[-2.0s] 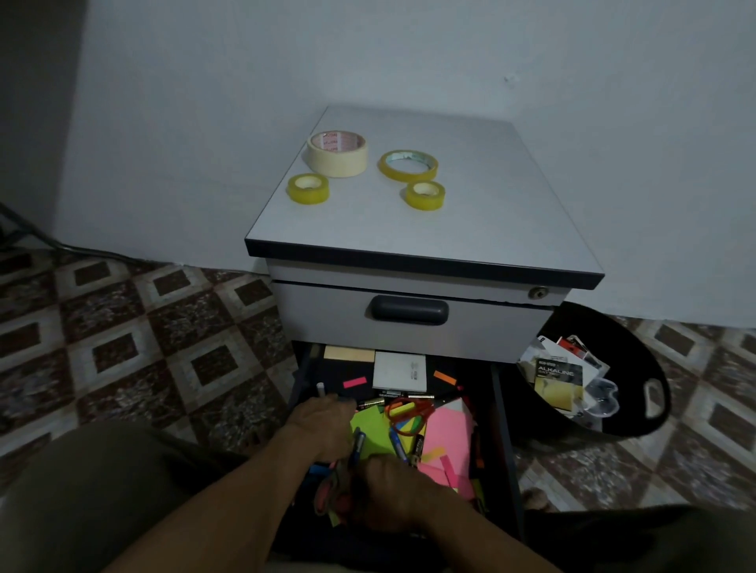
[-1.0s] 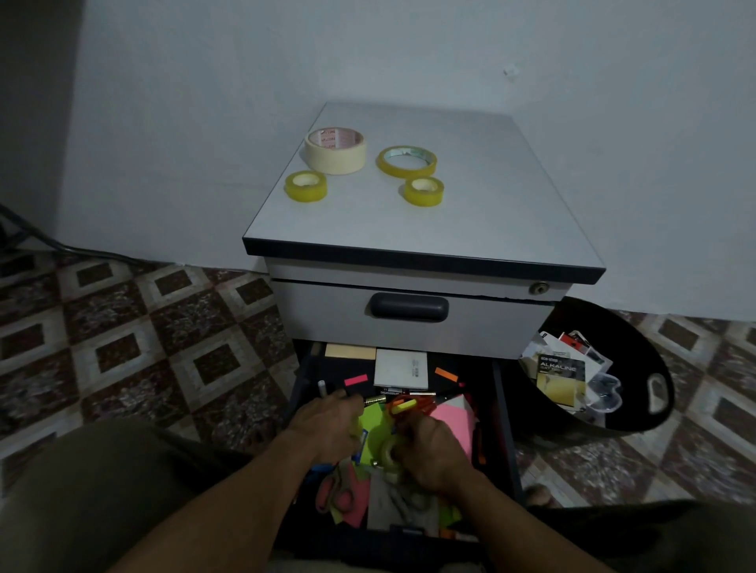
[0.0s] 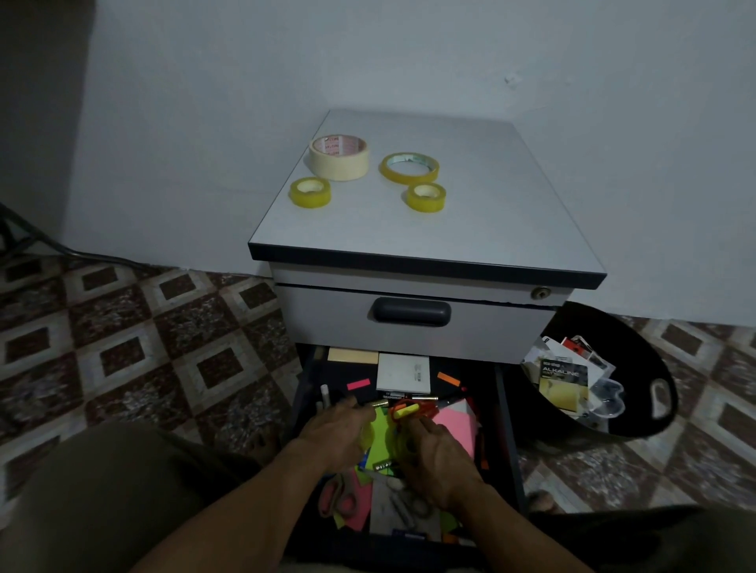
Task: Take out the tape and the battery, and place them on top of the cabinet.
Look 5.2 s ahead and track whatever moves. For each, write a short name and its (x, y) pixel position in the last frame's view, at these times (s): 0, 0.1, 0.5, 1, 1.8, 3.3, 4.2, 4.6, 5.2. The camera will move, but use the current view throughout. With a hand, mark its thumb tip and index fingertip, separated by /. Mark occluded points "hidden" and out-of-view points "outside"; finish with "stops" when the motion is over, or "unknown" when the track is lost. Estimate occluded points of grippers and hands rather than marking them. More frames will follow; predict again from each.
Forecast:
stack of small yellow tape rolls: hidden hidden hidden (371, 384) (320, 215) (314, 200) stops
stack of small yellow tape rolls: (404, 445) (403, 445) (405, 437) (418, 391) (433, 215) (427, 206) stops
left hand: (355, 448)/(370, 421) (355, 447)/(370, 422) (366, 436)/(371, 405) (365, 416)/(378, 370) (329, 232)/(322, 190) (331, 209)/(296, 186) (333, 217)/(283, 176) (347, 276)/(338, 301) (371, 445)/(362, 437)
right hand: (399, 461)/(399, 420) (400, 459)/(396, 418) (408, 449)/(399, 415) (416, 404)/(403, 382) (418, 225)/(439, 193) (404, 203)/(437, 184) (411, 211)/(448, 184) (429, 285)/(426, 273) (421, 433)/(422, 442)

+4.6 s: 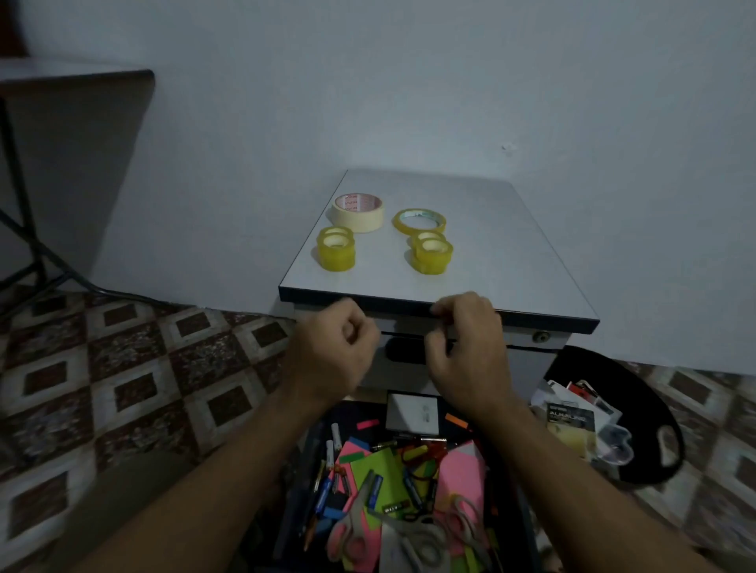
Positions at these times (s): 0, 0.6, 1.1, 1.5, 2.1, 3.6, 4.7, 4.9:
blue battery: (374, 490) hidden hidden hidden hidden (368, 328) (385, 241) (366, 243)
bunch of blue and black batteries: (413, 493) (413, 493) (413, 493) (414, 484) (417, 468) (452, 327) (450, 221) (435, 221)
left hand: (367, 318)/(358, 340) (381, 485)/(372, 477) (399, 504)/(387, 469) (379, 492)/(382, 462) (367, 497)/(381, 487) (389, 310)/(391, 307) (390, 230)/(378, 214) (371, 206)/(349, 204)
right hand: (439, 327)/(436, 316) (431, 473)/(432, 484) (413, 490)/(425, 477) (422, 495)/(427, 469) (418, 498)/(411, 476) (461, 343)/(446, 338) (441, 216)/(440, 216) (427, 218)/(425, 215)

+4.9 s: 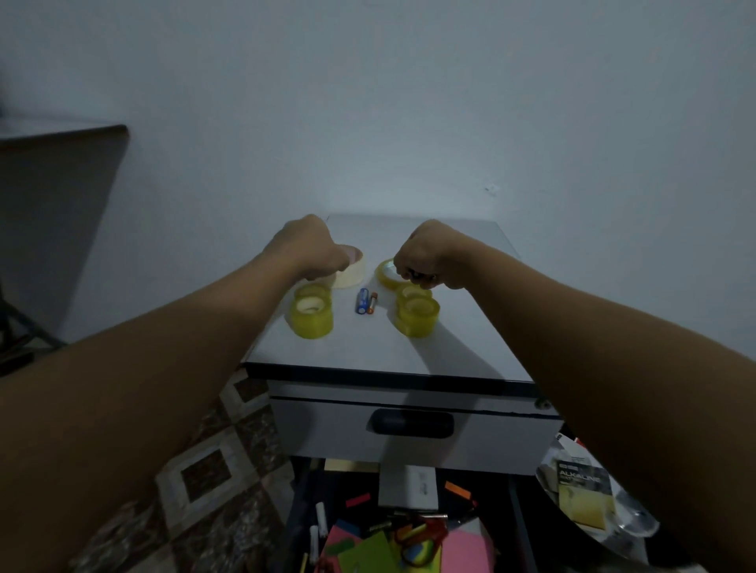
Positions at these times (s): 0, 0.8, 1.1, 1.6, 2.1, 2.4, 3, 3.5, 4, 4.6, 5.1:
bunch of blue and black batteries: (418, 276) (363, 295) (351, 299) stops
bunch of white batteries: (318, 529) (318, 529) (318, 529) (318, 529) (319, 523) (319, 519) (320, 511) hidden hidden hidden (356, 528)
left hand: (349, 263)/(325, 260) (324, 290)/(317, 291) (326, 273)/(319, 275) (357, 309)/(348, 323) (350, 518)/(335, 539) (330, 570)/(331, 528) (331, 555)/(331, 510) (336, 549)/(332, 501) (338, 550)/(339, 497) (336, 536)/(337, 523) (337, 543)/(350, 529)
right hand: (409, 274)/(406, 273) (366, 282)/(370, 279) (379, 266)/(376, 270) (416, 294)/(409, 308) (443, 525)/(439, 544) outside (397, 529)/(390, 496) (389, 538)/(384, 493) (385, 536)/(381, 497) (387, 522)/(380, 507) (388, 525)/(374, 487)

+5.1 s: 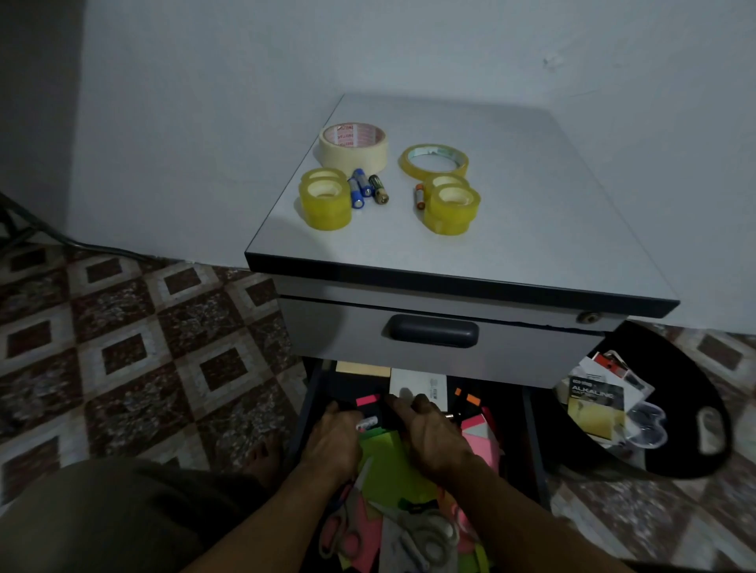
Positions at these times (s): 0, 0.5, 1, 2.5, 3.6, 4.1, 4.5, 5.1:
bunch of white batteries: (367, 423) (369, 431) hidden hidden (384, 179) (399, 189) (387, 184) (387, 184)
bunch of black and gold batteries: hidden (420, 453) (432, 481) hidden hidden hidden hidden (407, 197)
left hand: (349, 435)/(361, 424) (369, 445)/(366, 420) (377, 453)/(352, 424) (356, 450)/(360, 434) (397, 170)/(391, 171) (415, 183)/(396, 172) (357, 124)/(337, 132) (326, 152)/(318, 166)
right hand: (399, 423)/(386, 389) (423, 427)/(410, 422) (430, 468)/(421, 463) (433, 490)/(431, 446) (471, 171)/(465, 165) (490, 166)/(486, 167) (445, 145)/(446, 149) (384, 161)/(395, 142)

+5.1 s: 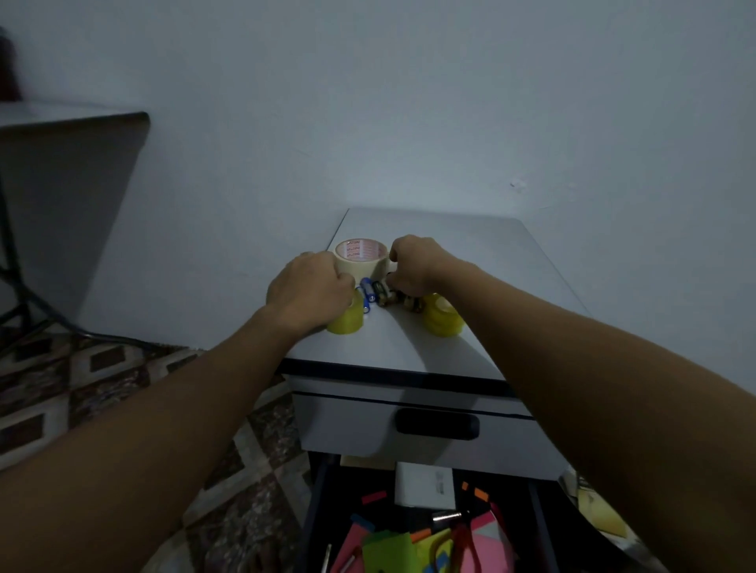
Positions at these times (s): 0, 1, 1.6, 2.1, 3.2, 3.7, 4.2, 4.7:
bunch of copper-tipped batteries: hidden outside hidden hidden hidden hidden (352, 507) (357, 315)
silver and black battery: (446, 516) (446, 516) hidden hidden hidden hidden (433, 490) (454, 310)
left hand: (340, 269)/(333, 279) (391, 365)/(374, 383) (352, 542)/(348, 527) (356, 552)/(349, 518) (346, 536)/(347, 526) (357, 532)/(356, 534) (368, 470)/(369, 477) (369, 295)/(371, 290)
right hand: (387, 272)/(395, 256) (452, 383)/(451, 399) (461, 530)/(460, 512) (454, 556)/(446, 479) outside outside/(393, 559) (437, 505)/(410, 478) (454, 315)/(443, 314)

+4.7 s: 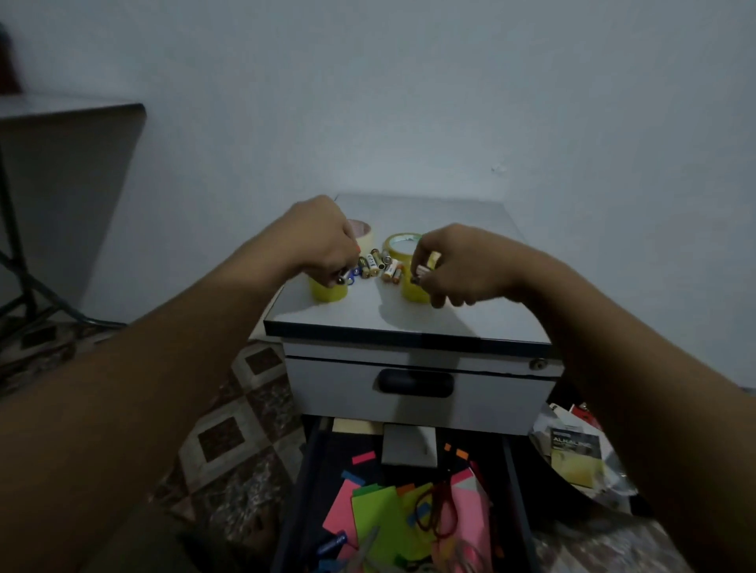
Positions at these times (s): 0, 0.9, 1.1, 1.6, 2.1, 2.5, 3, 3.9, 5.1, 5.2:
bunch of copper-tipped batteries: (338, 278) (362, 262) (364, 262) (362, 272) stops
silver and black battery: (423, 273) (402, 253) hidden hidden hidden hidden (409, 254) stops
left hand: (349, 263)/(352, 260) (373, 253)/(357, 240) (371, 250)/(355, 232) (368, 254)/(351, 230) (365, 225)/(350, 245) (343, 214)/(341, 235) (375, 326)/(361, 350) (332, 539)/(333, 521) (328, 568)/(330, 535) (329, 569)/(332, 536)
right hand: (422, 276)/(413, 277) (405, 242)/(403, 248) (397, 241)/(397, 239) (392, 250)/(400, 248) (411, 228)/(410, 240) (419, 225)/(413, 230) (425, 339)/(418, 345) (438, 540)/(434, 542) outside outside

